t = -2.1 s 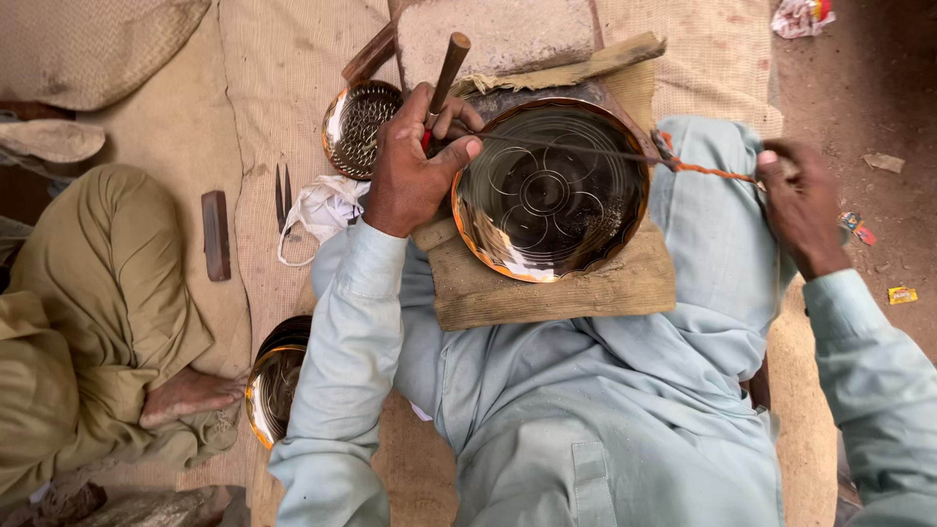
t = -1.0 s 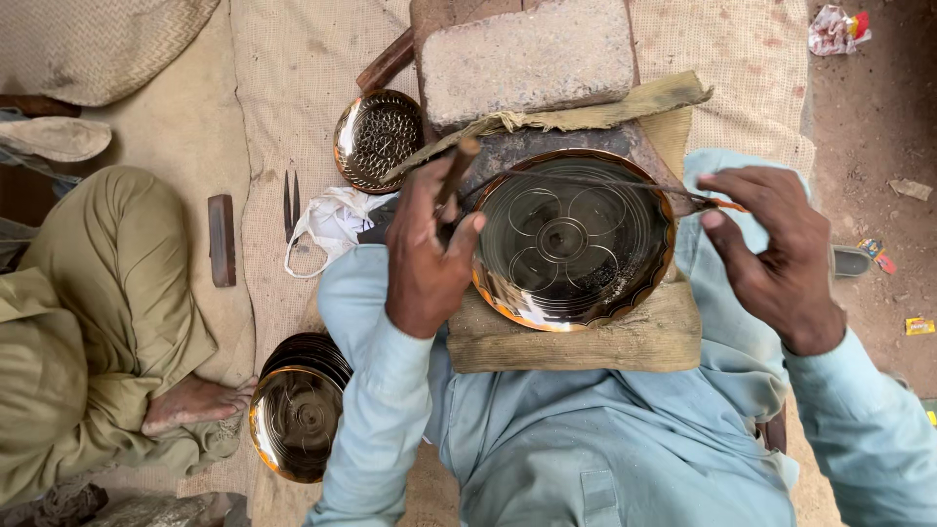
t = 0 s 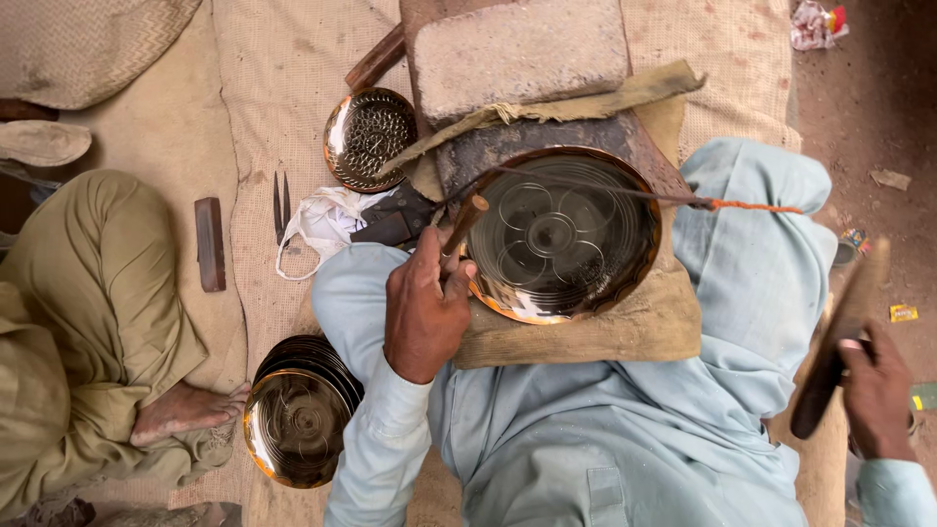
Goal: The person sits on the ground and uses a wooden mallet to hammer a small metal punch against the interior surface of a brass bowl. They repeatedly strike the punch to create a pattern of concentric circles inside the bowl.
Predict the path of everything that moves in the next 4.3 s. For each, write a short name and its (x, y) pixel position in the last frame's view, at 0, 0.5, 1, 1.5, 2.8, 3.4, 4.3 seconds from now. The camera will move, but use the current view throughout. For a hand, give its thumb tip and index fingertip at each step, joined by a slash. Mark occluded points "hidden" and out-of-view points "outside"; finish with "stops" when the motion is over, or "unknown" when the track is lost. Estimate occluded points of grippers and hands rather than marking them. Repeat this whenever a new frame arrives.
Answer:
metal punch with red tip: (460, 231) (272, 335) (363, 306) (428, 232) (277, 238) (540, 235) (595, 248)
wooden mallet: (840, 340) (786, 313) (788, 328) (805, 333) (796, 216) (710, 189) (733, 227)
left hand: (473, 260)/(457, 238) (289, 346)/(306, 348) (357, 321)/(354, 309) (419, 248)/(429, 216) (270, 238)/(268, 224) (546, 267)/(555, 202) (549, 263)/(611, 218)
right hand: (849, 342)/(858, 329) (758, 297)/(764, 297) (762, 297)/(773, 315) (779, 290)/(786, 317) (737, 263)/(762, 250) (663, 270)/(714, 257) (733, 288)/(765, 268)

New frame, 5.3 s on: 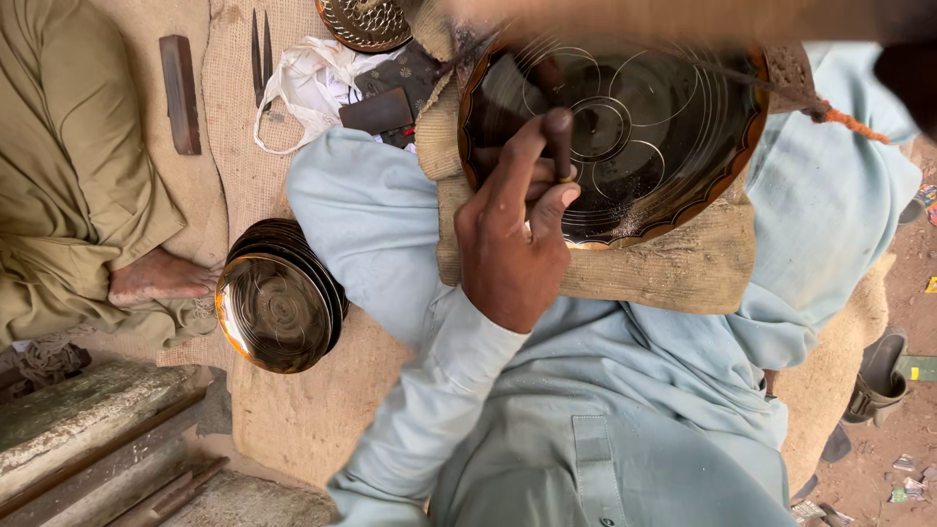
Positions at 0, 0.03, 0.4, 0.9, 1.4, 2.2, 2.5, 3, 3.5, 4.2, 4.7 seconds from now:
metal punch with red tip: (561, 152) (554, 154) (541, 182) (540, 168) (549, 169) (541, 171) (537, 165) (593, 170) (666, 179) (685, 175) (645, 161)
wooden mallet: (703, 18) (717, 14) (637, 91) (614, 63) (656, 76) (645, 86) (586, 36) (740, 92) (808, 199) (918, 133) (777, 57)
left hand: (572, 185)/(550, 119) (571, 184)/(544, 125) (559, 184)/(515, 166) (561, 189)/(528, 150) (570, 185)/(539, 144) (574, 178)/(535, 157) (572, 172)/(529, 153) (599, 182)/(589, 132) (607, 207)/(690, 152) (640, 206)/(710, 145) (613, 206)/(643, 130)
right hand: (817, 96)/(831, 89) (816, 93)/(830, 86) (802, 65)/(816, 56) (801, 63)/(815, 50) (805, 68)/(822, 51) (812, 66)/(830, 45) (807, 62)/(828, 37) (798, 63)/(819, 37) (842, 269)/(867, 246) (867, 221)/(878, 213) (899, 175)/(895, 122)

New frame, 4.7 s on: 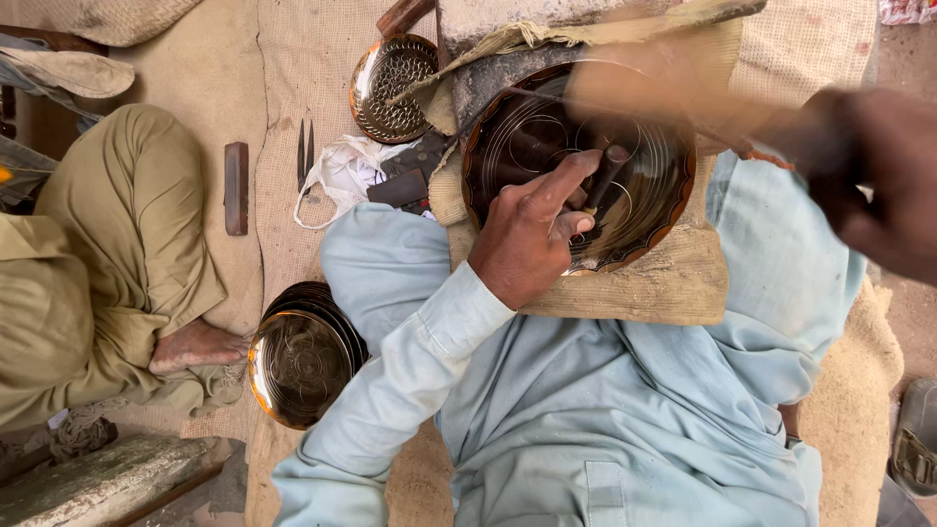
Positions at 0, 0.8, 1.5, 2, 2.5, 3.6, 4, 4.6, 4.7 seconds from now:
metal punch with red tip: (603, 181) (649, 217) (549, 188) (526, 207) (535, 193) (604, 171) (612, 183) (559, 168) (547, 174)
wooden mallet: (703, 105) (895, 216) (639, 111) (547, 129) (547, 85) (787, 181) (738, 180) (616, 108) (578, 92)
left hand: (586, 222)/(596, 157) (596, 223)/(677, 194) (564, 203)/(537, 158) (558, 207)/(518, 208) (563, 206)/(525, 179) (579, 203)/(621, 141) (575, 191)/(642, 140) (578, 192)/(552, 147) (573, 195)/(539, 147)
right hand: (825, 183)/(806, 142) (796, 249)/(846, 232) (809, 126)/(751, 59) (708, 109)/(663, 25) (752, 124)/(731, 39) (789, 249)/(830, 201) (809, 219)/(855, 174) (771, 142)/(774, 89) (744, 127)/(752, 65)

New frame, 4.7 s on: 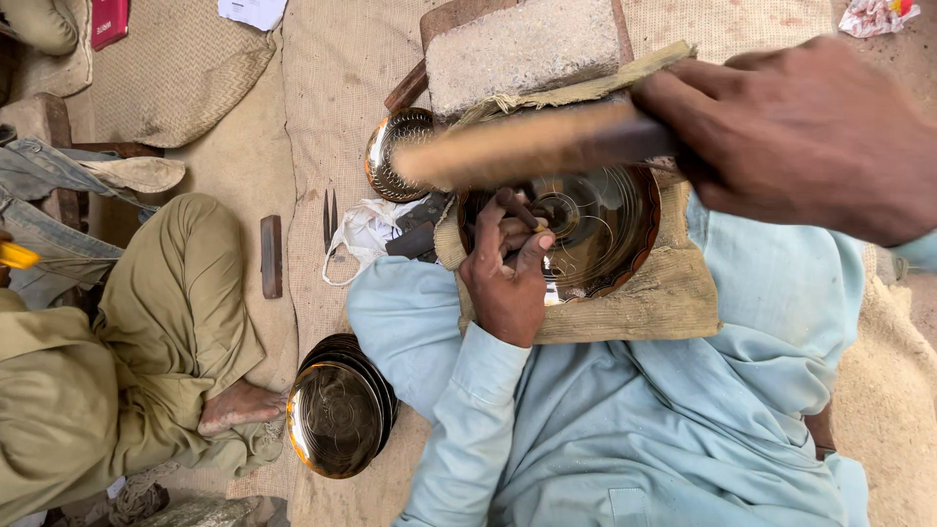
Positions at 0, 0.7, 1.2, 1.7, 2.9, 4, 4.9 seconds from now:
metal punch with red tip: (524, 217) (559, 215) (605, 210) (599, 223) (518, 239) (603, 224) (534, 230)
wooden mallet: (539, 146) (631, 165) (762, 178) (694, 211) (530, 188) (764, 222) (695, 189)
left hand: (550, 232)/(514, 195) (560, 235)/(553, 177) (565, 231)/(613, 179) (579, 244)/(620, 196) (547, 246)/(510, 233) (577, 251)/(611, 198) (556, 249)/(520, 203)
right hand: (683, 158)/(679, 107) (707, 216)/(724, 146) (736, 276)/(782, 232) (743, 265)/(753, 212) (663, 149)/(605, 100) (792, 303)/(811, 244) (775, 229)/(765, 167)

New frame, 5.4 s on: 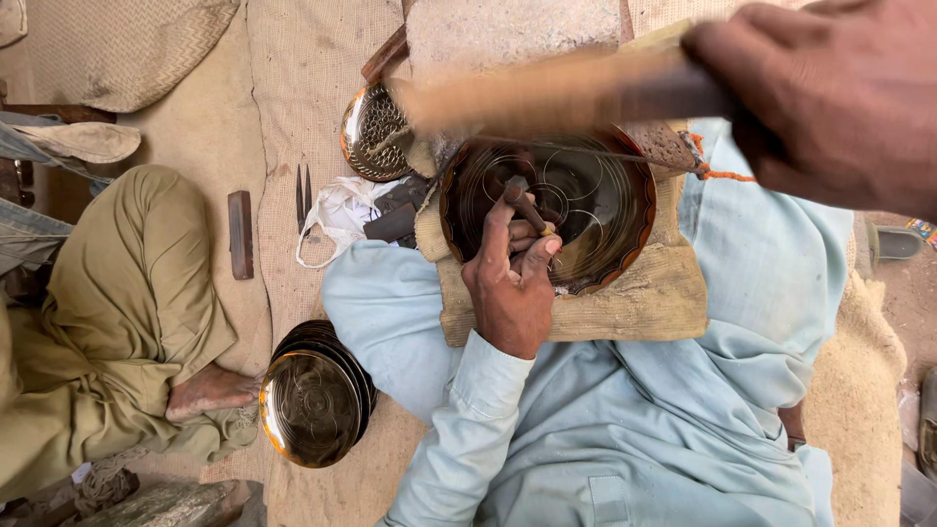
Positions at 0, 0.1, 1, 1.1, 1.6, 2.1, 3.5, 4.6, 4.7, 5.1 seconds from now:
metal punch with red tip: (531, 215) (545, 216) (569, 202) (570, 205) (543, 206) (573, 206) (521, 233) (589, 212) (616, 218) (645, 257)
wooden mallet: (571, 97) (618, 143) (749, 200) (747, 172) (645, 116) (672, 106) (582, 125) (727, 173) (810, 186) (866, 267)
left hand: (554, 238)/(520, 192) (564, 232)/(531, 189) (562, 234)/(567, 165) (562, 234)/(565, 169) (560, 232)/(533, 184) (566, 240)/(562, 179) (551, 238)/(517, 215) (575, 238)/(593, 178) (587, 245)/(618, 189) (600, 258)/(680, 232)
right hand: (750, 106)/(708, 51) (775, 119)/(733, 77) (802, 246)/(813, 205) (803, 220)/(813, 168) (780, 106)/(726, 52) (754, 126)/(732, 65) (718, 75)/(653, 35) (816, 175)/(830, 131) (826, 205)/(828, 168) (818, 264)/(839, 227)

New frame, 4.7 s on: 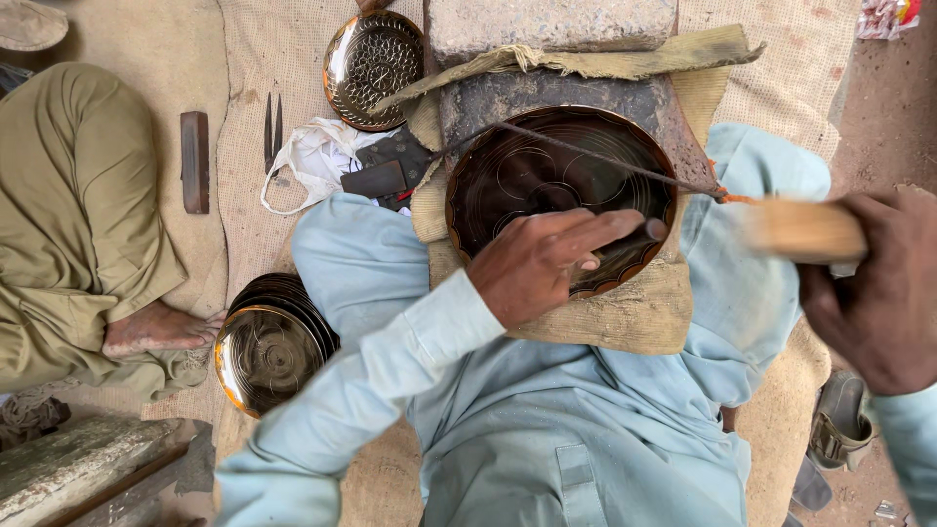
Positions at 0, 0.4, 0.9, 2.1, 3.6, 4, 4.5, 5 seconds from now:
metal punch with red tip: (627, 240) (643, 281) (557, 215) (535, 226) (667, 261) (613, 215) (561, 224) (613, 198)
wooden mallet: (805, 231) (826, 311) (806, 177) (578, 87) (836, 312) (768, 184) (622, 199) (760, 144)
left hand: (588, 261)/(637, 212) (596, 272)/(684, 263) (580, 243)/(558, 181) (558, 243)/(532, 208) (611, 250)/(726, 255) (629, 235)/(645, 171) (580, 218)/(544, 194) (609, 223)/(619, 169)
right hand: (813, 251)/(830, 220) (783, 298)/(815, 272) (793, 240)/(839, 190) (763, 68)/(704, 33) (773, 338)/(831, 335) (827, 240)/(867, 181) (799, 174)/(749, 117) (900, 217)/(898, 153)

